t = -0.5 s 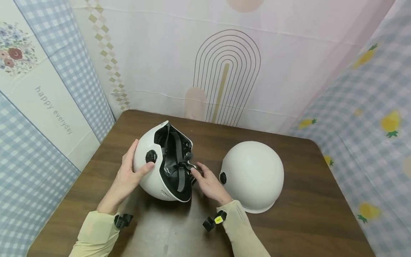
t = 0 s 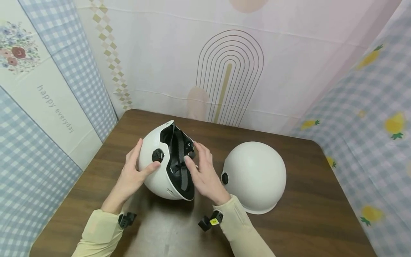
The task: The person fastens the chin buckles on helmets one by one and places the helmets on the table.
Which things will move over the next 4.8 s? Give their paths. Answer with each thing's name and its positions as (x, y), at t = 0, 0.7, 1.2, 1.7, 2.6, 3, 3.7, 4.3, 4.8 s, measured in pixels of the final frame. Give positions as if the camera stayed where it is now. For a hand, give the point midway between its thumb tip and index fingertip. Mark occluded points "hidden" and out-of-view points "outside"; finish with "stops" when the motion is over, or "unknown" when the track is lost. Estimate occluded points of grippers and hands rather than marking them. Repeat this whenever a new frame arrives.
left hand: (151, 150) (154, 151) (153, 152) (146, 157) (149, 157) (148, 155) (146, 150) (149, 148) (154, 147)
right hand: (191, 149) (173, 149) (168, 149) (165, 151) (159, 155) (160, 153) (170, 147) (180, 144) (188, 141)

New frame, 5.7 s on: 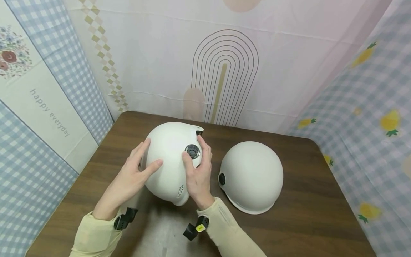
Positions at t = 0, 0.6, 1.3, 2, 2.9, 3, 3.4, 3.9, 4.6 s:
left hand: (157, 149) (159, 150) (157, 150) (162, 150) (170, 154) (171, 155) (172, 158) stops
right hand: (193, 144) (198, 146) (202, 149) (207, 154) (209, 158) (209, 158) (206, 159) stops

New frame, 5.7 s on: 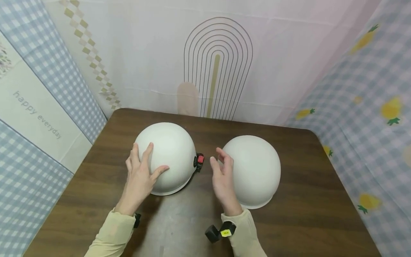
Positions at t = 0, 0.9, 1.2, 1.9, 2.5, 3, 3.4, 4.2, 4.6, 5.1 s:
white helmet with chin strap: (250, 171) (250, 171) (250, 171) (252, 170) (250, 171) (251, 171) (253, 170) (257, 170) (259, 169) (261, 170)
left hand: (162, 156) (170, 149) (220, 156) (241, 150) stops
right hand: (216, 153) (278, 149) (289, 156) (286, 155) (278, 157) (277, 156) (278, 154) (286, 150) (288, 149) (290, 148)

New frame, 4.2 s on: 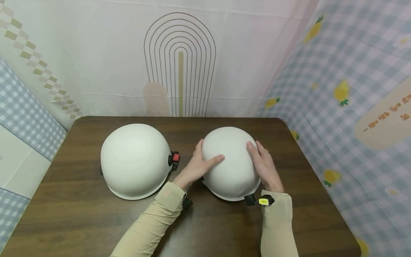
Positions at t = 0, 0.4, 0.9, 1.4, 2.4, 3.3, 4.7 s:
white helmet with chin strap: (231, 163) (232, 163) (234, 163) (236, 163) (238, 163) (240, 162) (242, 158)

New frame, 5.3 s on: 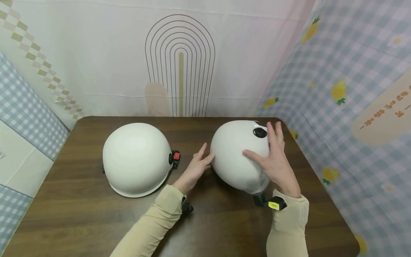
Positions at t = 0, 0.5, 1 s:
white helmet with chin strap: (242, 156) (237, 152) (229, 158)
left hand: (212, 147) (216, 148) (203, 137)
right hand: (256, 137) (245, 144) (257, 141)

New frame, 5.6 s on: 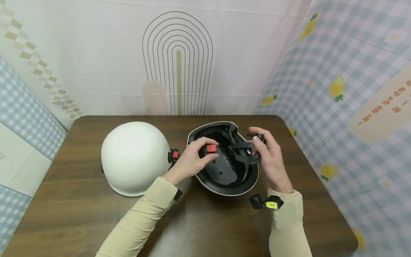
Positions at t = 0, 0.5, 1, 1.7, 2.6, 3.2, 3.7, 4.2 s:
left hand: (219, 151) (219, 149) (220, 149) (218, 151) (217, 149) (200, 137) (195, 139) (195, 142)
right hand: (254, 133) (227, 148) (224, 149) (222, 151) (229, 145) (208, 163) (198, 170) (201, 168)

